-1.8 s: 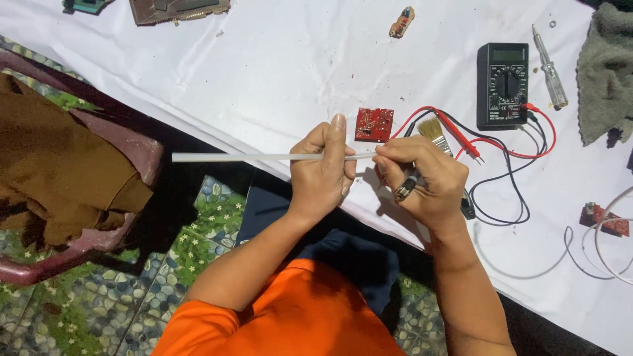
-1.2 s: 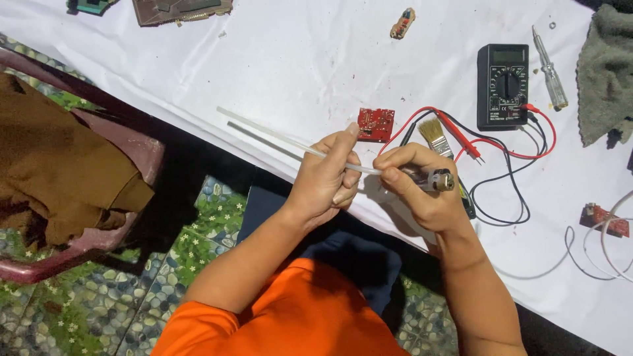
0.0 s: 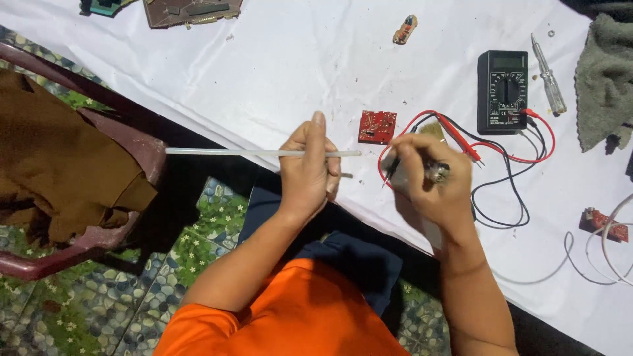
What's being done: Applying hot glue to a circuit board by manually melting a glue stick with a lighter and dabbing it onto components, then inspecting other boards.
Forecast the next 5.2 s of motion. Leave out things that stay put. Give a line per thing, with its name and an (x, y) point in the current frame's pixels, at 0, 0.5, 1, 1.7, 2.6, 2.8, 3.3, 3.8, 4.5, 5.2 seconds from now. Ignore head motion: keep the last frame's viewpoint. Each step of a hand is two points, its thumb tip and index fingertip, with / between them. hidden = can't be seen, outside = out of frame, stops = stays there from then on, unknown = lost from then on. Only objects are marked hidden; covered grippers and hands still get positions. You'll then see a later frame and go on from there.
translucent hot glue stick: (263, 152) (247, 155) (254, 154) (251, 159) (253, 158) (251, 156) (251, 156) (250, 155) (252, 155) (255, 152)
clear plastic lighter: (435, 173) (400, 155) (394, 150) (395, 150) (411, 151) (421, 147) (429, 145) (406, 162) (419, 145) (404, 149)
small red square circuit board: (377, 128) (377, 128) (376, 119) (388, 121) (396, 133) (398, 133) (404, 127) (383, 138) (380, 134) (376, 132)
left hand: (313, 118)/(329, 150) (300, 117)/(316, 150) (316, 115)/(330, 151) (312, 118)/(326, 154) (316, 104)/(324, 138) (313, 104)/(323, 140) (314, 105)/(325, 138) (311, 107)/(323, 137) (315, 107)/(325, 139) (324, 107)/(329, 139)
right hand: (401, 146)/(394, 144) (383, 139)/(388, 119) (371, 137)/(388, 106) (369, 140)/(388, 108) (391, 137)/(393, 128) (402, 133)/(400, 133) (414, 121)/(413, 127) (383, 156)/(382, 141) (397, 145)/(404, 122) (390, 147)/(392, 128)

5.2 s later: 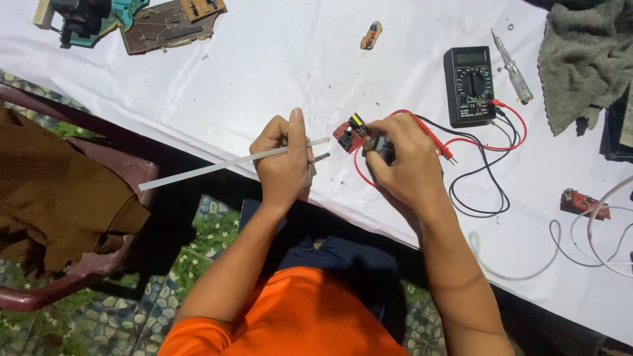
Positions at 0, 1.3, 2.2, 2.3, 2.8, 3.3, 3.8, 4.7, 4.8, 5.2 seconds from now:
translucent hot glue stick: (235, 162) (238, 165) (241, 168) (252, 164) (259, 149) (260, 152) (260, 151) (250, 147) (249, 147) (255, 142)
small red square circuit board: (351, 133) (341, 127) (338, 120) stops
left hand: (298, 114)/(307, 144) (303, 113)/(312, 145) (310, 112)/(306, 141) (328, 115)/(320, 142) (322, 115)/(316, 135) (301, 109)/(321, 137) (294, 111)/(317, 138) (284, 107)/(306, 134) (284, 107)/(306, 134) (289, 104)/(311, 132)
right hand: (368, 147)/(367, 129) (354, 123)/(368, 112) (349, 140)/(354, 125) (342, 155)/(343, 131) (350, 143)/(349, 135) (356, 137)/(357, 129) (357, 143)/(356, 133) (366, 144)/(358, 118) (366, 145)/(355, 127) (367, 148)/(366, 133)

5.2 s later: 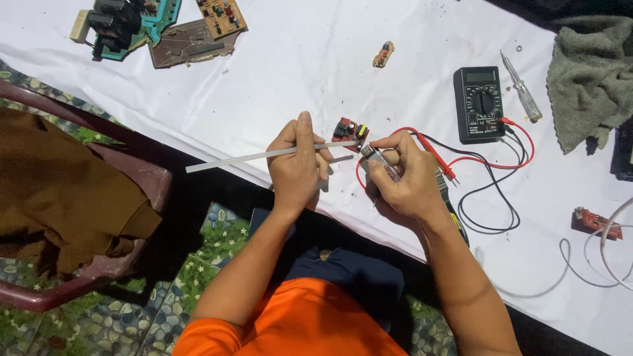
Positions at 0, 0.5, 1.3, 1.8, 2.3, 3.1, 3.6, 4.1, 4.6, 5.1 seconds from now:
translucent hot glue stick: (270, 153) (274, 151) (275, 149) (274, 148) (275, 147) (276, 147) (276, 146) (285, 152) (296, 159) (306, 165)
clear plastic lighter: (381, 163) (383, 163) (380, 163) (379, 162) (378, 162) (377, 161) (378, 158) (392, 149) (395, 145) (391, 127)
left hand: (303, 118)/(323, 145) (306, 118)/(325, 147) (309, 116)/(327, 144) (309, 116)/(327, 144) (309, 114)/(327, 142) (310, 114)/(328, 142) (311, 113)/(328, 141) (320, 116)/(332, 145) (328, 121)/(334, 149) (332, 125)/(337, 154)
right hand: (377, 161)/(376, 147) (377, 162)/(378, 146) (372, 160)/(374, 147) (373, 159)/(374, 145) (373, 160)/(372, 145) (372, 160)/(372, 146) (373, 159)/(372, 143) (389, 148)/(391, 118) (391, 146)/(395, 116) (388, 136)/(393, 110)

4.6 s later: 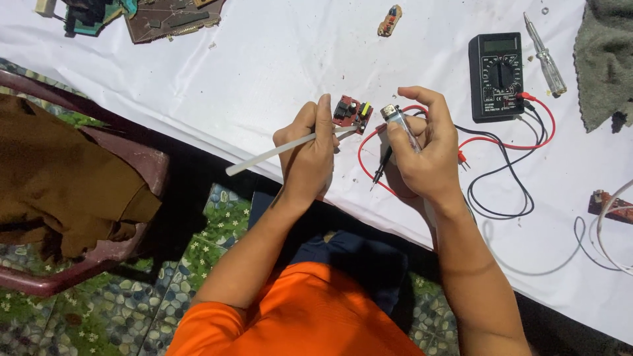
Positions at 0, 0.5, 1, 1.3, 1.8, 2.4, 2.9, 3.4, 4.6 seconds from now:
translucent hot glue stick: (291, 144) (302, 151) (314, 153) (314, 149) (312, 142) (298, 142) (317, 142) (308, 149) (324, 156)
clear plastic lighter: (401, 127) (396, 107) (385, 111) (385, 117) stops
left hand: (325, 102)/(333, 133) (330, 106)/(336, 138) (347, 101)/(343, 137) (344, 100)/(342, 135) (332, 98)/(335, 135) (325, 97)/(332, 132) (345, 93)/(346, 130) (337, 99)/(338, 136) (352, 106)/(342, 136)
right hand: (396, 127)/(401, 94) (393, 117)/(398, 87) (368, 133)/(376, 97) stops

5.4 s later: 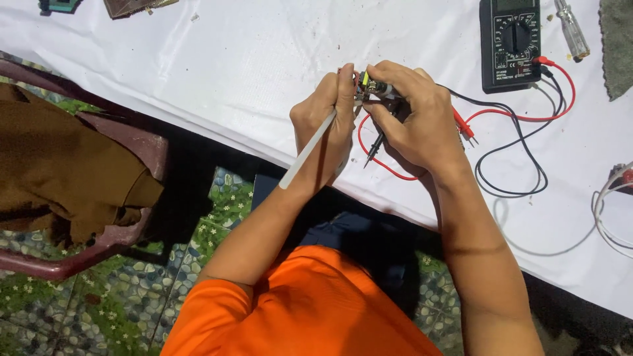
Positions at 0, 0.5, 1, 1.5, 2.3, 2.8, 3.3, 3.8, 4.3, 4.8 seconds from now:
translucent hot glue stick: (316, 136) (299, 124) (290, 132) (231, 147) (98, 174) (147, 144) (229, 142) (250, 116) (248, 106) (253, 106)
clear plastic lighter: (382, 89) (383, 89) (382, 90) (379, 94) (385, 88) (604, 172) (400, 102) (389, 113) stops
small red square circuit board: (359, 85) (358, 85) (355, 84) (348, 87) (342, 82) stops
left hand: (348, 79)/(353, 94) (347, 76)/(344, 103) (342, 82)/(346, 115) (288, 80)/(316, 112) (32, 133)/(159, 135) (170, 74)/(247, 117) (267, 83)/(298, 122) (284, 68)/(312, 102) (281, 60)/(310, 100) (286, 59)/(312, 101)
right hand: (368, 104)/(369, 69) (367, 105)/(369, 70) (364, 104)/(368, 70) (361, 106)/(364, 70) (366, 102)/(371, 77) (599, 200)/(578, 177) (389, 112)/(389, 68) (380, 110)/(383, 102) (378, 111)/(367, 100) (373, 108)/(379, 98)

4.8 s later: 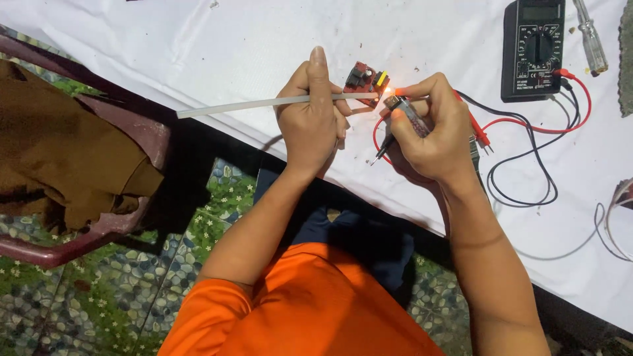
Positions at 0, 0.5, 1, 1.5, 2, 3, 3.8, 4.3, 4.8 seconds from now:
translucent hot glue stick: (278, 101) (281, 99) (282, 99) (287, 108) (294, 113) (334, 140) (342, 128) (346, 122) (343, 118)
clear plastic lighter: (408, 115) (404, 114) (401, 115) (408, 107) (409, 106) (438, 71) (407, 84) (404, 85) (402, 86)
small red square circuit board: (367, 82) (367, 82) (367, 82) (367, 82) (367, 82) (367, 82) (382, 99) (389, 89) (386, 88)
left hand: (317, 56)/(337, 100) (321, 55)/(342, 97) (323, 55)/(340, 98) (329, 61)/(336, 102) (338, 67)/(338, 104) (386, 81)/(370, 99) (380, 74)/(393, 52) (377, 77)/(397, 50) (370, 75)/(387, 48)
right hand: (396, 110)/(403, 100) (394, 112)/(398, 98) (389, 112)/(396, 101) (399, 102)/(409, 70) (401, 100)/(408, 69) (430, 79)/(433, 60) (393, 113)/(393, 68) (392, 113)/(389, 71) (383, 108)/(388, 76)

